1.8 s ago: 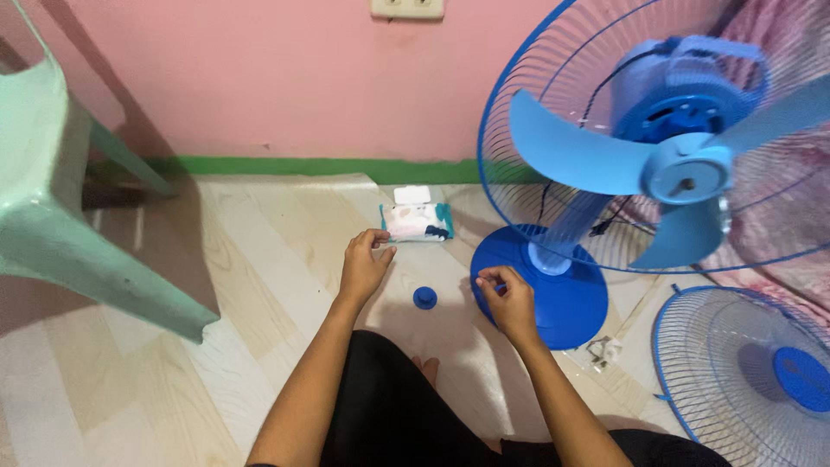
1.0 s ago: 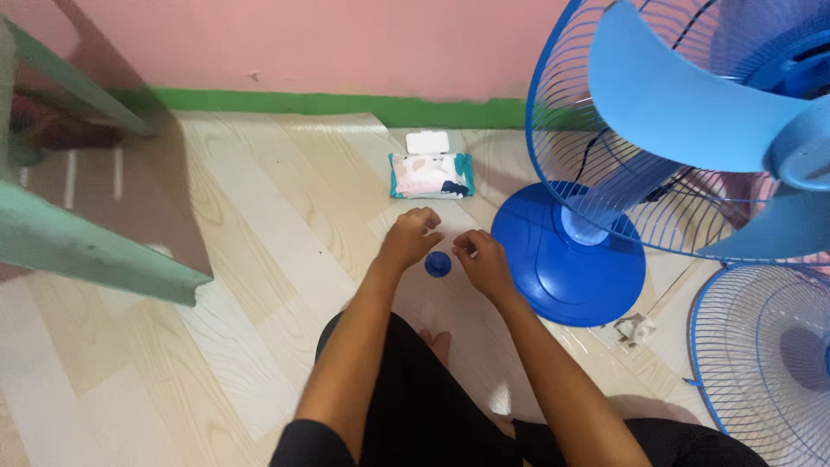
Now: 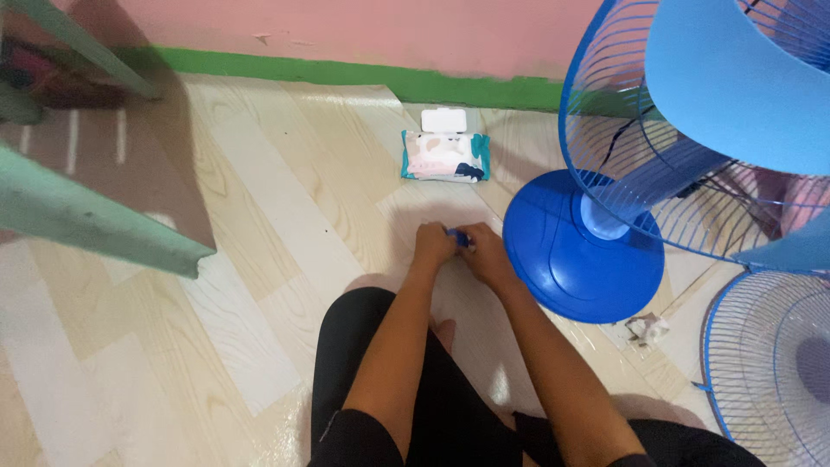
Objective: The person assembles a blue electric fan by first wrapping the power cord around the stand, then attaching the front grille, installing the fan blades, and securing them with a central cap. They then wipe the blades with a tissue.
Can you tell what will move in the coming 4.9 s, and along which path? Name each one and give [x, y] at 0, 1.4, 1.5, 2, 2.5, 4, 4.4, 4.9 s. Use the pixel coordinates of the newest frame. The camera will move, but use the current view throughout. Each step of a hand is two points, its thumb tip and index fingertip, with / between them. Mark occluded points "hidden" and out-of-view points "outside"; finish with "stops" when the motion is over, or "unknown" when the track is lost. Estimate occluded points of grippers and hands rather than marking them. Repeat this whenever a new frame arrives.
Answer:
small dark blue blade cap: [459, 237] [608, 260] [632, 264] [753, 248] outside outside outside outside
light blue three-blade propeller: [739, 97] [739, 97] [739, 97] [739, 97] [739, 97] [738, 108] [745, 113] [737, 116]
left hand: [453, 237]/[444, 235] [581, 242]/[580, 230] [604, 242]/[603, 230] [712, 223]/[716, 204] [801, 155]/outside [792, 156]/[823, 109] [789, 160]/[815, 118] [807, 149]/[808, 103]
right hand: [457, 249]/[457, 229] [611, 289]/[631, 254] [634, 292]/[661, 258] [728, 274]/[798, 246] [803, 201]/outside [825, 208]/outside [818, 200]/outside [817, 205]/outside

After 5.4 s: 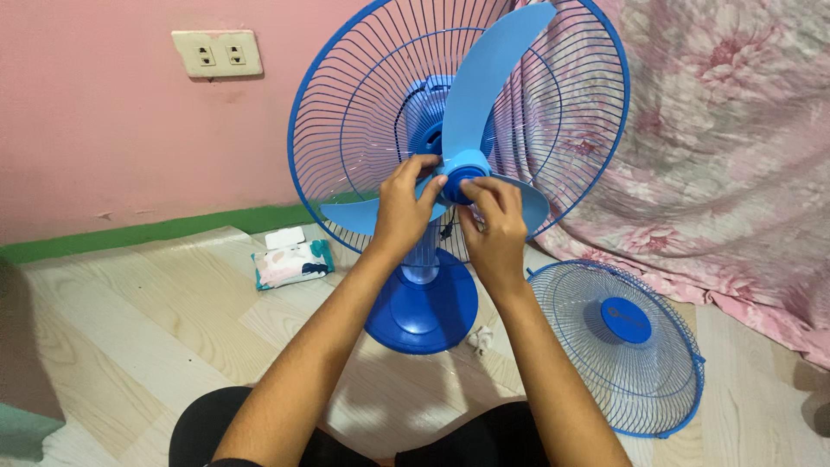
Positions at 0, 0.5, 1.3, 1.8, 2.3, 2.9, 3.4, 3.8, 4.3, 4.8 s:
right hand: [461, 206]/[464, 187] [457, 209]/[476, 182] [454, 208]/[459, 191] [458, 201]/[465, 183] [457, 199]/[481, 176] [450, 208]/[453, 185] [455, 208]/[455, 187] [457, 201]/[470, 183] [454, 210]/[448, 193] [456, 197]/[477, 179]

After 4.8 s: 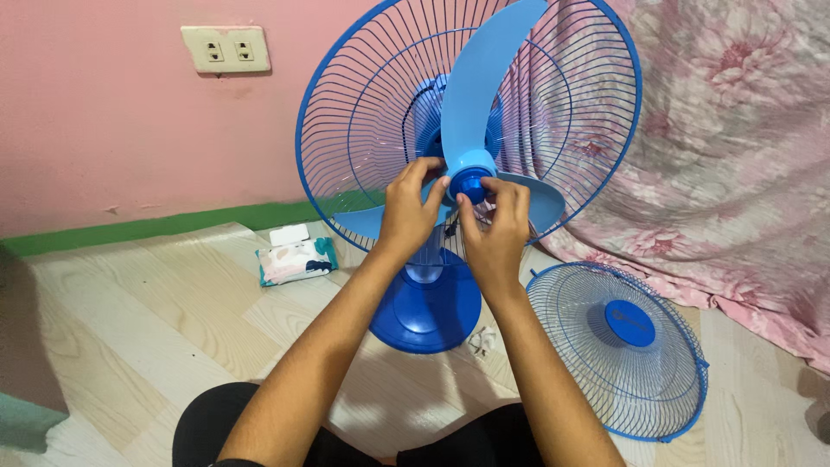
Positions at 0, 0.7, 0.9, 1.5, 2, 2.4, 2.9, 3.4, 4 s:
right hand: [462, 198]/[483, 179] [463, 201]/[483, 181] [459, 200]/[475, 180] [463, 200]/[489, 179] [459, 211]/[454, 189] [460, 199]/[486, 180] [461, 199]/[494, 174] [461, 199]/[482, 180] [466, 202]/[473, 179]

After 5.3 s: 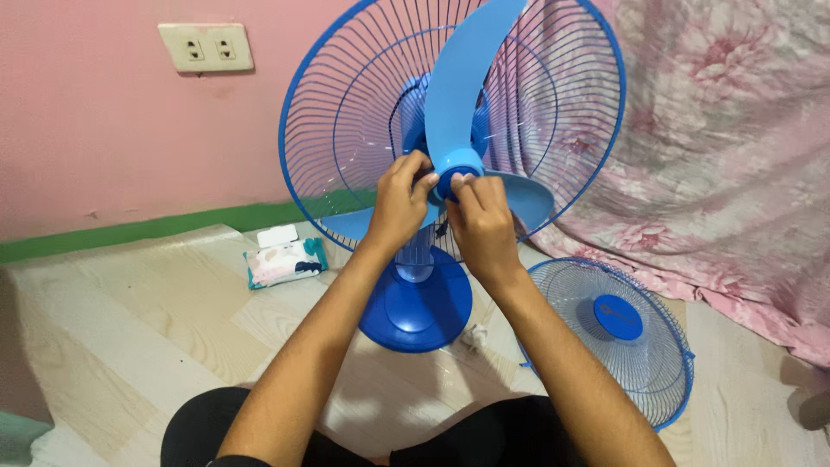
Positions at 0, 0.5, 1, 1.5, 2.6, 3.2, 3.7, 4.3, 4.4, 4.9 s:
crumpled white wipe: [473, 337] [473, 337] [473, 337] [473, 337] [473, 337] [480, 330] [484, 314] [462, 305] [460, 300] [449, 286]
left hand: [435, 176]/[428, 170] [431, 177]/[422, 169] [422, 173]/[415, 163] [435, 230]/[430, 227] [477, 314]/[476, 305] [474, 330]/[477, 319] [477, 305]/[474, 302] [472, 313]/[460, 290] [465, 311]/[455, 287] [440, 271]/[435, 264]
right hand: [450, 204]/[454, 177] [444, 210]/[448, 184] [455, 236]/[457, 220] [465, 281]/[466, 277] [486, 320]/[489, 306] [480, 339]/[477, 328] [480, 317]/[481, 313] [471, 305]/[471, 294] [468, 300]/[469, 290] [456, 285]/[462, 264]

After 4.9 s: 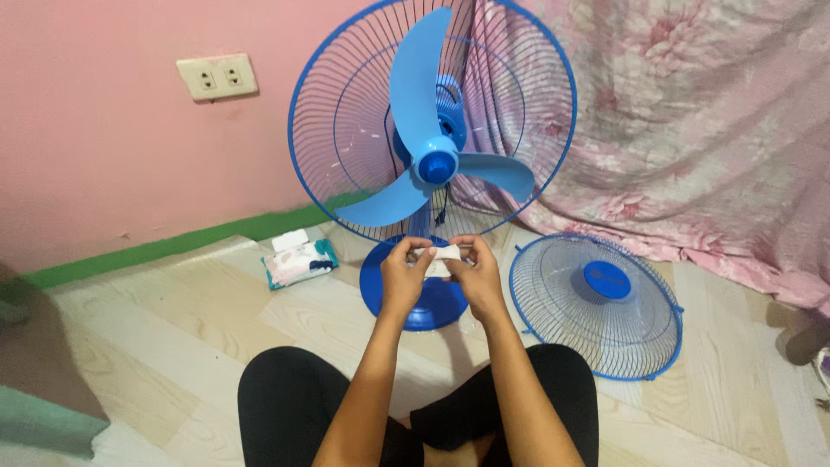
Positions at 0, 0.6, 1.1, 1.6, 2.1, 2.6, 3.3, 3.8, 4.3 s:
crumpled white wipe: [441, 259] [445, 250] [446, 241] [439, 240] [462, 177] [434, 163] [435, 169] [443, 172] [432, 172]
left hand: [433, 250]/[428, 245] [436, 233]/[434, 232] [432, 240]/[427, 225] [428, 238]/[426, 228] [422, 186]/[418, 183] [422, 164]/[412, 158] stops
right hand: [448, 261]/[452, 243] [457, 238]/[452, 237] [464, 232]/[462, 228] [445, 246]/[445, 229] [474, 184]/[477, 178] [442, 171]/[447, 161] [444, 177]/[442, 164] [448, 172]/[453, 165] [436, 180]/[441, 169]

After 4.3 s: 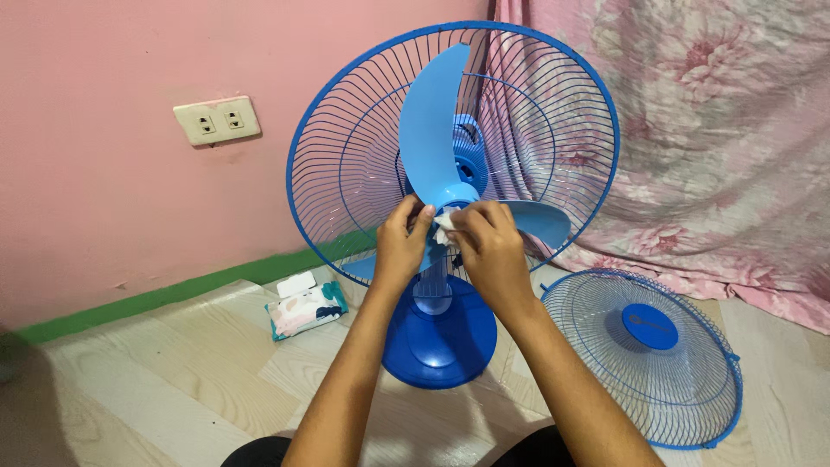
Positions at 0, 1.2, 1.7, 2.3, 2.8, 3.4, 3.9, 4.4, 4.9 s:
crumpled white wipe: [446, 226] [446, 229] [456, 224] [451, 224] [467, 220] [471, 239] [471, 210] [467, 239] [478, 224]
right hand: [451, 231]/[456, 219] [451, 224]/[457, 215] [466, 230]/[462, 212] [443, 223]/[461, 217] [474, 209]/[475, 212] [480, 227]/[475, 231] [471, 200]/[487, 200] [477, 229]/[471, 231] [486, 213]/[491, 216]

